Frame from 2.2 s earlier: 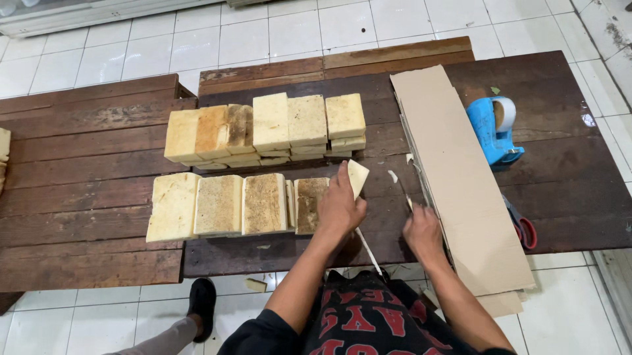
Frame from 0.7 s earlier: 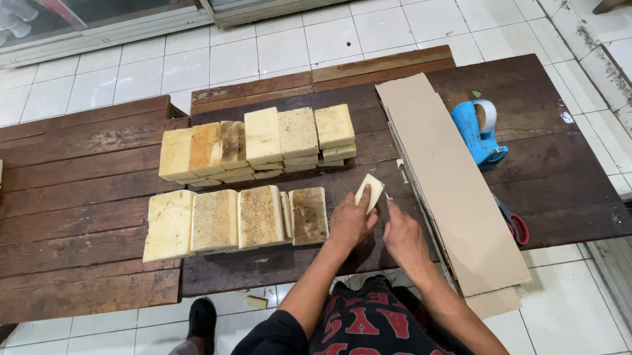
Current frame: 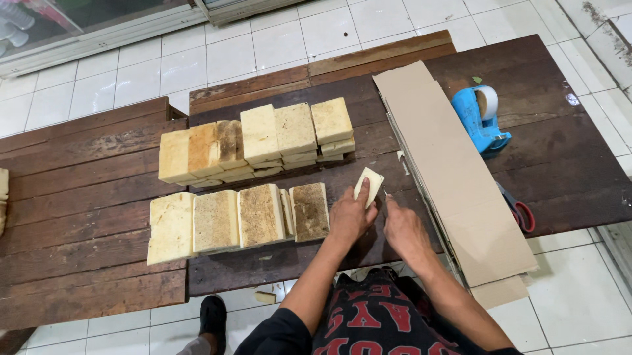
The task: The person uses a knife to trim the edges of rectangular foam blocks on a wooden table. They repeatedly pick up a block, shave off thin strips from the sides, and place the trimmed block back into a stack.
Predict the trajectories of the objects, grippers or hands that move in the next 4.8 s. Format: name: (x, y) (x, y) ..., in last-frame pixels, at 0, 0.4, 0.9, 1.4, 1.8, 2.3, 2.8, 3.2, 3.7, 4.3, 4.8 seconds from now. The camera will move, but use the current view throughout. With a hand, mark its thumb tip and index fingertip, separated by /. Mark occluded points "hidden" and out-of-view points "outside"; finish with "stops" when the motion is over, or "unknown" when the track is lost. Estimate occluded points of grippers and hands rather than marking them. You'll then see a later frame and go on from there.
knife: (386, 195) (382, 199) (379, 204) (384, 212) (397, 212) (376, 248) (397, 204) (384, 194) (384, 191) (379, 196) (378, 209)
pale foam block with a brown face: (368, 186) (367, 186) (367, 187) (358, 187) (351, 177) (352, 184) (365, 194) (364, 194) (365, 192) (364, 200) (361, 208)
thin foam strip: hidden hidden (395, 197) (395, 197) (398, 209) (354, 262) hidden hidden hidden hidden hidden
left hand: (374, 205)/(368, 180) (373, 205)/(368, 179) (374, 205)/(368, 180) (358, 198)/(352, 172) (350, 193)/(339, 166) (342, 205)/(344, 172) (355, 227)/(352, 179) (352, 206)/(350, 180) (351, 200)/(352, 180) (350, 209)/(351, 190) (349, 219)/(351, 202)
right hand: (390, 219)/(385, 199) (388, 223)/(382, 206) (386, 222)/(382, 207) (390, 239)/(386, 220) (400, 234)/(403, 219) (390, 258)/(383, 252) (404, 221)/(398, 203) (398, 217)/(389, 197) (395, 216)/(385, 196) (395, 222)/(382, 203) (393, 224)/(382, 211)

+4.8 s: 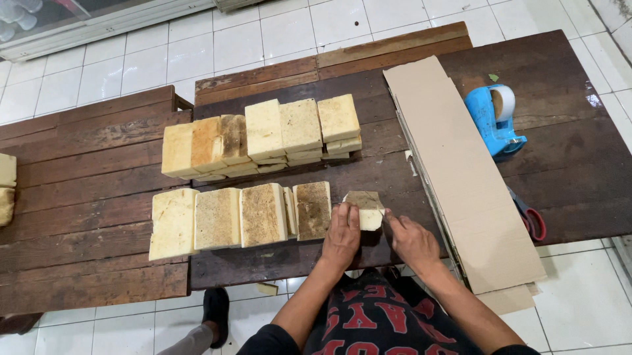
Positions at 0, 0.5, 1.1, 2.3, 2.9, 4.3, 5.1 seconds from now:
knife: (383, 212) (383, 207) (384, 203) (356, 204) (336, 212) (408, 172) (404, 216)
pale foam block with a brown face: (365, 211) (364, 210) (360, 210) (328, 200) (312, 210) stops
pale yellow foam block: (339, 116) (339, 116) (339, 116) (339, 116) (339, 116) (374, 162) (379, 200)
left hand: (353, 221)/(355, 204) (351, 222)/(352, 203) (346, 226)/(347, 204) (326, 246)/(327, 259) (316, 244)/(314, 246) (345, 252)/(343, 244) (387, 216)/(366, 198)
right hand: (398, 228)/(387, 215) (399, 224)/(387, 210) (396, 219)/(386, 206) (337, 216)/(347, 210) (320, 228)/(330, 212) (376, 178)/(388, 167) (404, 230)/(407, 211)

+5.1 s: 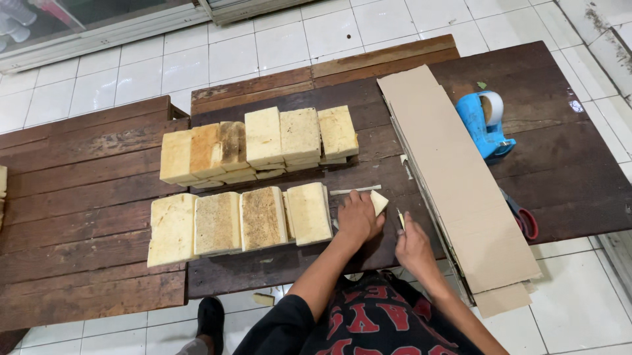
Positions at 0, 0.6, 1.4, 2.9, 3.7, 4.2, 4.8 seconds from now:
knife: (401, 218) (396, 211) (390, 213) (404, 237) (391, 213) stops
left hand: (385, 218)/(364, 201) (379, 218)/(368, 200) (377, 217)/(367, 201) (367, 221)/(369, 198) (362, 205)/(361, 199) stops
right hand: (401, 232)/(404, 213) (400, 237)/(399, 211) (394, 234)/(391, 215) (408, 253)/(408, 238) (401, 236)/(392, 215) stops

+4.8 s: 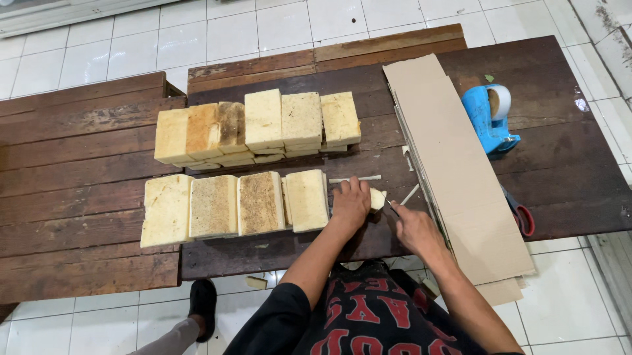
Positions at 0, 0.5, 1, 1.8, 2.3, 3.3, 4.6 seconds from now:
knife: (389, 204) (389, 207) (396, 220) (413, 247) (388, 195) (380, 195) (397, 228)
pale yellow foam block: (375, 199) (375, 199) (371, 200) (365, 193) (365, 188) stops
left hand: (363, 195)/(360, 190) (363, 196)/(361, 191) (359, 195)/(360, 187) (378, 195)/(344, 171) (375, 198)/(347, 179) (374, 198)/(360, 195) (378, 203)/(354, 181)
right hand: (402, 223)/(392, 209) (400, 225)/(391, 212) (401, 237)/(395, 222) (417, 259)/(411, 237) (397, 216)/(388, 197) (392, 212)/(382, 198) (398, 230)/(399, 221)

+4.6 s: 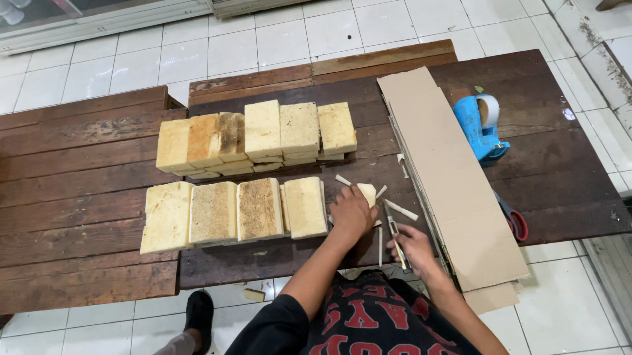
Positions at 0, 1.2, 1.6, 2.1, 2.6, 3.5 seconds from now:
knife: (394, 234) (386, 204) (387, 206) (386, 215) (415, 211) (383, 206)
pale yellow foam block: (366, 195) (374, 201) (374, 201) (373, 201) (354, 175) (375, 195)
left hand: (375, 208)/(352, 187) (363, 200)/(363, 191) (364, 200)/(362, 191) (361, 202)/(363, 188) (353, 191)/(344, 164) (379, 214)/(360, 195)
right hand: (395, 235)/(396, 228) (396, 223)/(389, 207) (398, 222)/(388, 211) (393, 226)/(386, 214) (417, 221)/(418, 212) (388, 225)/(391, 208)

